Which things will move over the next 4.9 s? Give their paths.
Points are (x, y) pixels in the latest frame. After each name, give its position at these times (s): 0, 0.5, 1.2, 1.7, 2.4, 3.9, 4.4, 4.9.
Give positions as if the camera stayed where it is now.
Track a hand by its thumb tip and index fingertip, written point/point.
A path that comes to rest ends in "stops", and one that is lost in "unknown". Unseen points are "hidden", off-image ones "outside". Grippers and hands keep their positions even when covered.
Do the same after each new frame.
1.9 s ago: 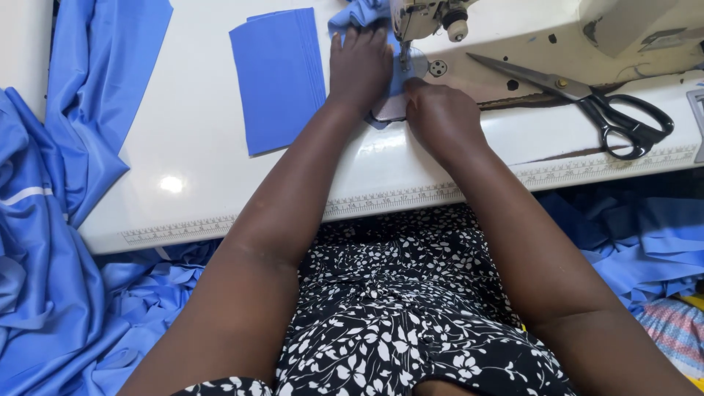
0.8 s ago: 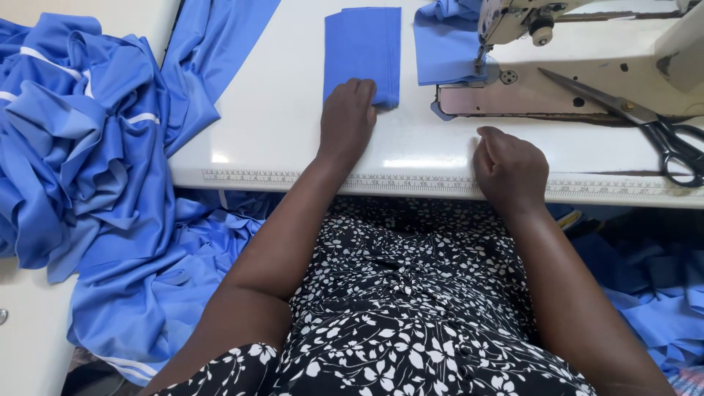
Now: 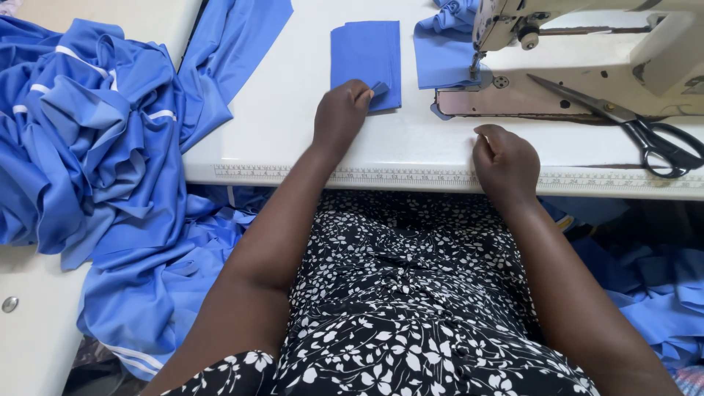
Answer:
blue fabric strip: (365, 64) (445, 227) (450, 199) (462, 212) (460, 209) (462, 195) (421, 120) (441, 98)
left hand: (371, 94)/(371, 98) (473, 254)/(471, 253) (467, 194)/(462, 192) (462, 197)/(464, 196) (459, 197)/(465, 196) (522, 123)/(501, 127) unknown
right hand: (480, 139)/(476, 132) (457, 193)/(452, 180) (463, 205)/(466, 178) (483, 193)/(479, 192) (466, 209)/(474, 193) (518, 152)/(521, 134) (448, 240)/(446, 214) (447, 188)/(455, 159)

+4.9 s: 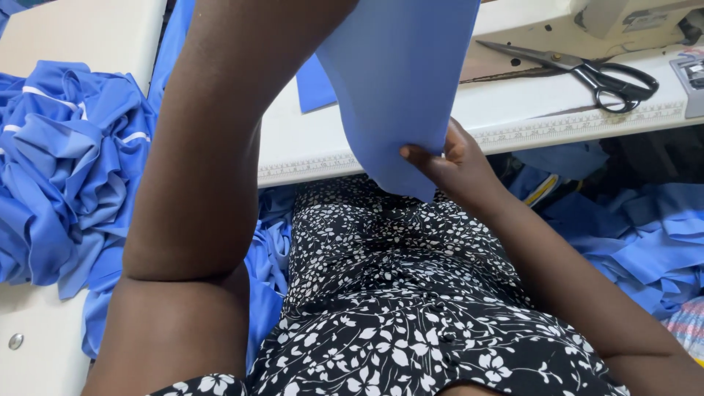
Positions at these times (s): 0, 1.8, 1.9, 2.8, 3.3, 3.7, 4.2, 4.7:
blue fabric strip: (398, 77) (380, 113) (389, 119) (413, 138) (413, 128) (416, 126) (416, 108) (417, 109)
right hand: (401, 152)/(408, 125) (433, 190)/(442, 174) (431, 206)/(437, 180) (437, 210)/(426, 211) (434, 196)/(425, 201) (436, 191)/(430, 196) (426, 174)/(422, 176) (429, 156)/(425, 166)

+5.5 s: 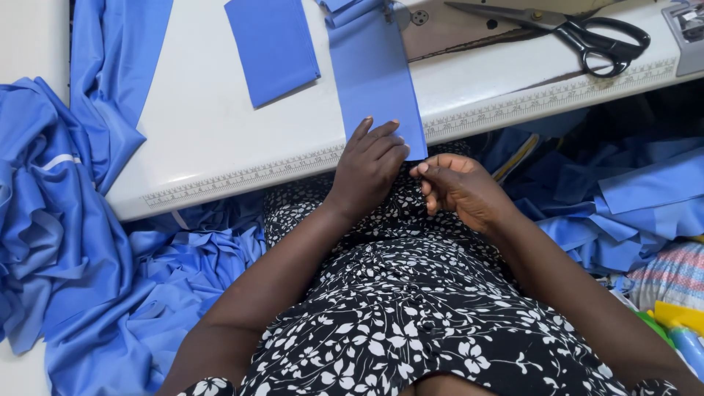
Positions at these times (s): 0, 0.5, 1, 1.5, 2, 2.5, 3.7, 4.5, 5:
blue fabric strip: (376, 88) (377, 89) (371, 58) (362, 13) outside (343, 3) stops
blue fabric strip: (273, 47) (273, 47) (273, 47) (273, 47) (273, 47) (271, 38) (321, 89) (374, 148) (382, 165)
left hand: (408, 152)/(406, 150) (410, 154)/(409, 152) (403, 143)/(408, 134) (382, 88)/(396, 73) (374, 39)/(383, 22) (285, 90)/(282, 69) (338, 138)/(343, 123) (369, 159)/(361, 153) (369, 161)/(372, 156)
right hand: (420, 166)/(419, 175) (425, 165)/(426, 141) (421, 139)/(417, 132) (413, 79)/(407, 73) (414, 50)/(398, 36) (418, 92)/(410, 74) (410, 120)/(384, 136) (397, 188)/(363, 140) (380, 177)/(373, 148)

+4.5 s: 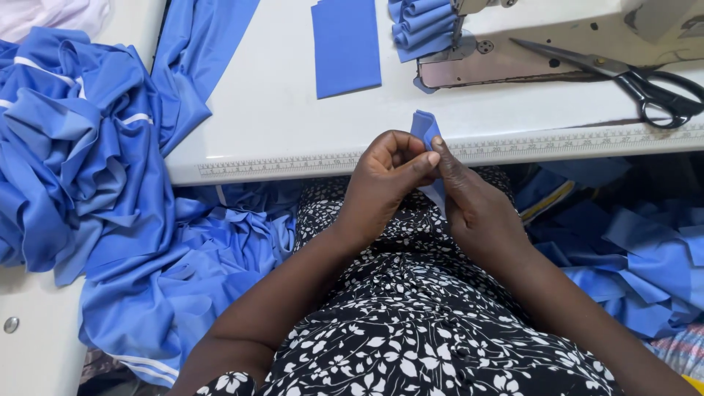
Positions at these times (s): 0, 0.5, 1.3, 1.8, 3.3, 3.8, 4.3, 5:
blue fabric strip: (430, 154) (438, 170) (441, 171) (442, 174) (441, 166) (404, 75) (406, 113) (443, 133)
left hand: (435, 156)/(425, 152) (436, 158)/(436, 156) (441, 150)/(442, 146) (445, 144)/(445, 142) (453, 85)/(452, 82) unknown
right hand: (454, 189)/(435, 138) (445, 174)/(444, 145) (467, 164)/(468, 140) (453, 155)/(455, 138) (457, 164)/(461, 144) (436, 151)/(430, 134) (440, 198)/(432, 186) (461, 190)/(454, 180)

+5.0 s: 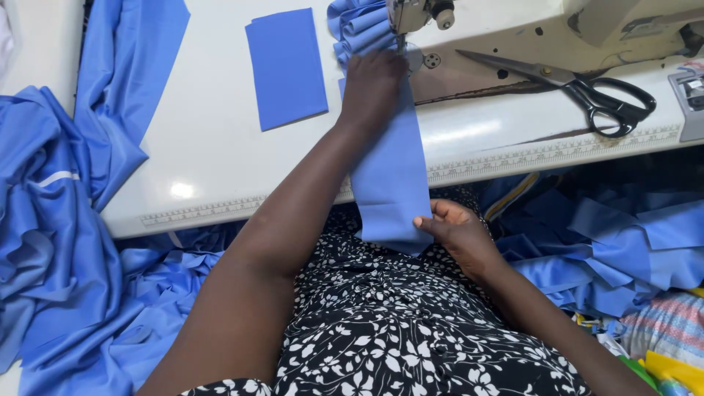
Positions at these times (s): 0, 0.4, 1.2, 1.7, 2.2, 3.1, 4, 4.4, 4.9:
blue fabric strip: (394, 160) (393, 157) (399, 149) (398, 140) (382, 118) (378, 98) (363, 38) (365, 64) (365, 64)
blue fabric strip: (287, 69) (287, 69) (287, 69) (287, 69) (287, 69) (287, 69) (287, 69) (274, 85) (411, 198)
left hand: (396, 75)/(399, 71) (409, 97)/(404, 75) (407, 114)/(407, 109) (405, 108)/(401, 88) (403, 166)/(412, 149) (399, 171)/(409, 153) (383, 86)/(390, 73) (281, 130)/(277, 122) (403, 297)/(407, 276)
right hand: (418, 221)/(410, 207) (416, 208)/(409, 203) (412, 208)/(405, 209) (406, 181)/(407, 198) (406, 173)/(403, 187) (420, 171)/(415, 152) (415, 103)/(413, 98) (421, 130)/(413, 120) (409, 203)/(409, 201)

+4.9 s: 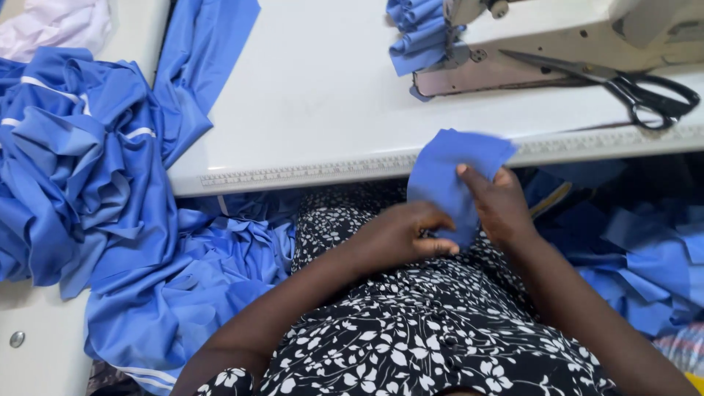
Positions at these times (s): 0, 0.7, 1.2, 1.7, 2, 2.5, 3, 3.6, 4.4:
blue fabric strip: (453, 176) (446, 185) (474, 189) (476, 197) (473, 196) (480, 196) (484, 211) (463, 203) (459, 187)
left hand: (450, 247)/(453, 231) (469, 197)/(456, 198) (488, 207)/(486, 202) (489, 211)/(486, 208) (486, 212)/(484, 214) (486, 211)/(489, 215) (457, 198)/(454, 197) (463, 190)/(460, 183) (464, 190)/(465, 187)
right hand: (457, 169)/(456, 170) (464, 223)/(467, 184) (500, 219)/(501, 193) (499, 222)/(497, 196) (497, 220)/(488, 198) (495, 219)/(493, 200) (526, 190)/(514, 184) (482, 191)/(480, 180) (474, 198)/(476, 189)

